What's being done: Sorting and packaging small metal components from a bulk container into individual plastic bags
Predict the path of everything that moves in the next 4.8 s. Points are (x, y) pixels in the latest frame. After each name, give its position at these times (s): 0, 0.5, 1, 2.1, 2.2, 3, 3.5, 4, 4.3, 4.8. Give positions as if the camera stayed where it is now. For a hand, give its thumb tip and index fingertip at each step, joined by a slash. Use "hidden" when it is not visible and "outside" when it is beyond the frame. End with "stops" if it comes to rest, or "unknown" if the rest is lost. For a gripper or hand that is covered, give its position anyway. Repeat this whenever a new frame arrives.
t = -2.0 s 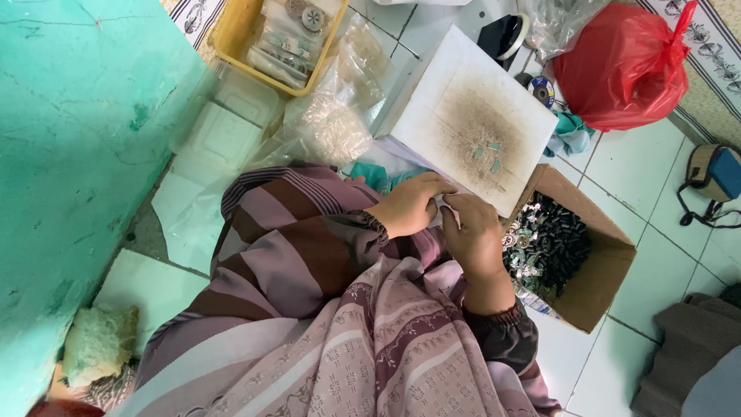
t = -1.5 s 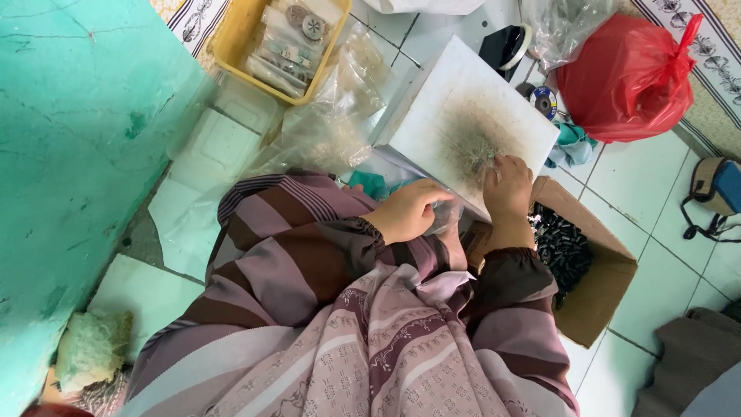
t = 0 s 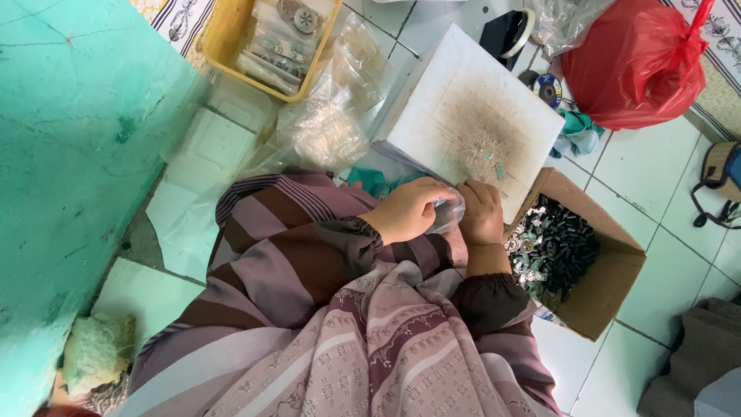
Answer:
right hand: (457, 194)/(460, 185) (469, 193)/(465, 191) (463, 203)/(460, 207) (442, 209)/(436, 208) (444, 209)/(439, 209) (447, 211)/(445, 209) (445, 207)/(442, 206) (507, 184)/(512, 177) (501, 185)/(512, 174) (494, 181)/(502, 174)

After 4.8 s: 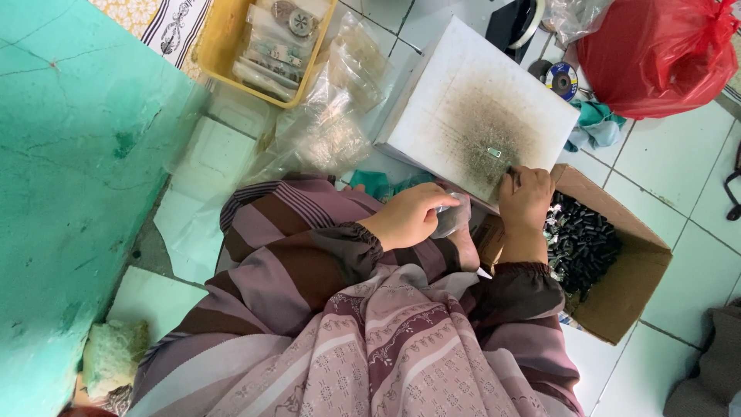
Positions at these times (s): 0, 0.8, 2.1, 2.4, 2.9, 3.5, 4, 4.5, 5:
small clear plastic bag of metal parts: (452, 215) (452, 216) (450, 216) (449, 215) (446, 220) (446, 224) (449, 224) (454, 257) (491, 325)
small flat metal plate: (511, 171) (512, 171) hidden hidden (461, 237) hidden hidden hidden hidden
left hand: (430, 211)/(458, 203) (430, 211)/(457, 204) (428, 212)/(455, 204) (428, 211)/(455, 203) (427, 213)/(456, 206) (428, 217)/(456, 209) (428, 216)/(456, 208) (446, 251)/(476, 253) (463, 297)/(498, 275)
right hand: (506, 178)/(514, 171) (502, 173)/(512, 171) (459, 201)/(462, 199) (470, 200)/(468, 200) (472, 237)/(470, 237) (445, 238)/(446, 234) (448, 230)/(469, 217) (466, 239)/(467, 233) (523, 319)/(514, 318)

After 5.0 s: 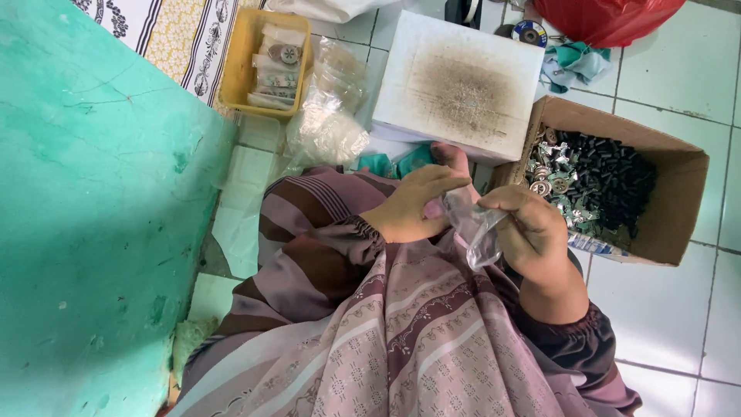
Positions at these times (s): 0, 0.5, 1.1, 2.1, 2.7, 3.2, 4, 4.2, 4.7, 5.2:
small clear plastic bag of metal parts: (472, 226) (507, 240) (483, 214) (518, 94) (527, 98) (568, 90) (474, 156) (470, 157) (480, 133) (485, 102)
left hand: (450, 216)/(466, 182) (446, 239)/(451, 229) (442, 219)/(442, 208) (506, 100)/(503, 100) (501, 87)/(503, 91) (525, 69)/(540, 52) (465, 181)/(450, 189) (456, 184)/(448, 187) (459, 163)/(459, 162) (466, 124)/(459, 127)
right hand: (495, 209)/(482, 207) (570, 210)/(578, 202) (523, 255)/(525, 167) (519, 105)/(522, 102) (527, 116)/(527, 115) (550, 89)/(565, 78) (490, 202)/(486, 197) (488, 199)/(486, 193) (493, 170)/(493, 165) (495, 141)/(501, 133)

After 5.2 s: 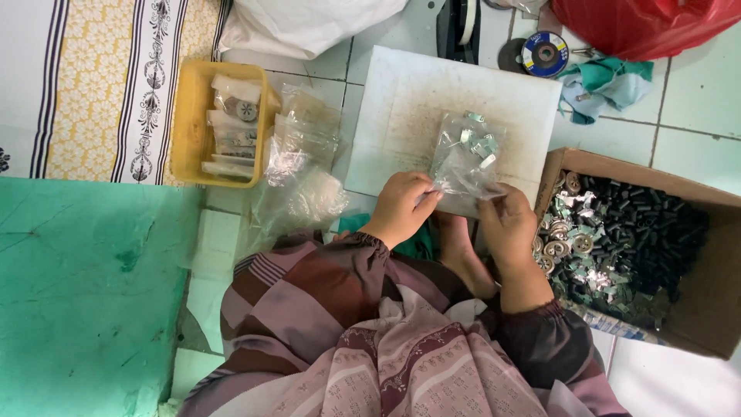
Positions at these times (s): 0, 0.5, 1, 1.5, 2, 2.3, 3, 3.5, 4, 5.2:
small clear plastic bag of metal parts: (468, 156) (462, 159) (458, 158) (452, 159) (455, 170) stops
left hand: (440, 193)/(433, 192) (445, 192)/(447, 188) (437, 193)/(428, 195) (438, 199)/(431, 199) (431, 197)/(431, 196) (425, 193)/(432, 190) (411, 187)/(419, 195) (426, 206)/(421, 198) (428, 202)/(419, 204) (430, 205)/(427, 204)
right hand: (483, 197)/(491, 187) (470, 201)/(495, 173) (474, 203)/(497, 183) (451, 208)/(456, 194) (466, 211)/(469, 209) (465, 208)/(472, 201) (439, 216)/(456, 204) (447, 213)/(454, 206) (453, 210)/(457, 208) (454, 209)/(459, 206)

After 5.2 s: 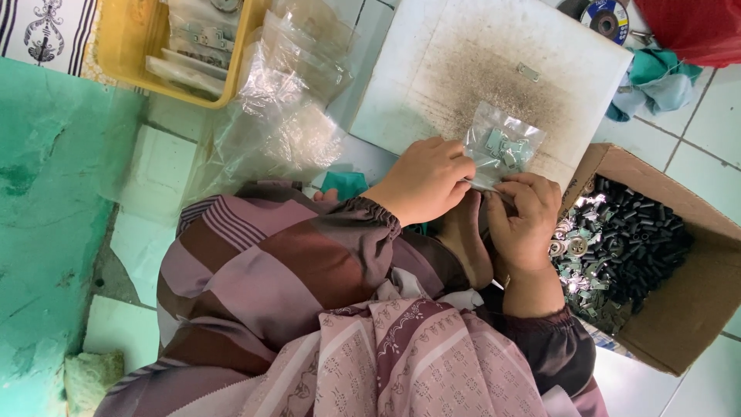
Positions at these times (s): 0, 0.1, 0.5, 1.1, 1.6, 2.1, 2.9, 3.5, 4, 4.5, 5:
small clear plastic bag of metal parts: (501, 147) (503, 147) (503, 146) (501, 149) (501, 151) (498, 157) (498, 163) stops
left hand: (466, 179)/(464, 178) (466, 180)/(464, 178) (466, 181)/(465, 178) (469, 183)/(464, 186) (463, 187)/(465, 184) (463, 178)/(473, 169) (461, 186)/(458, 178) (454, 189)/(459, 178) (461, 183)/(460, 181) (463, 192)/(464, 181) (464, 198)/(466, 186)

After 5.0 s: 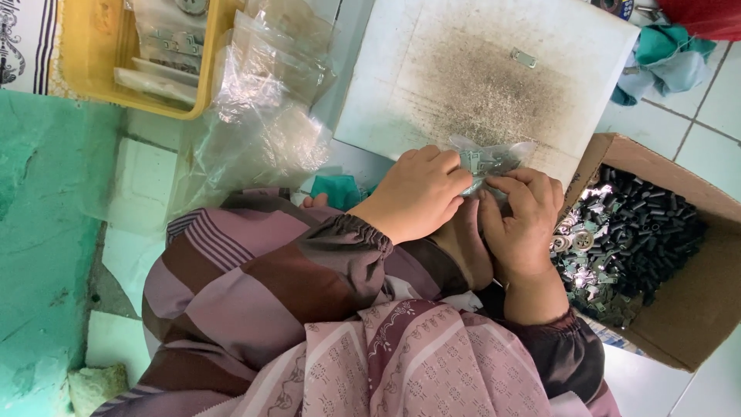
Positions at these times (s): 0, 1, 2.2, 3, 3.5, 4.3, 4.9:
left hand: (457, 196)/(459, 185) (454, 200)/(457, 188) (455, 202)/(458, 189) (456, 208)/(461, 193) (456, 209)/(460, 195) (459, 210)/(463, 196) (455, 220)/(458, 205)

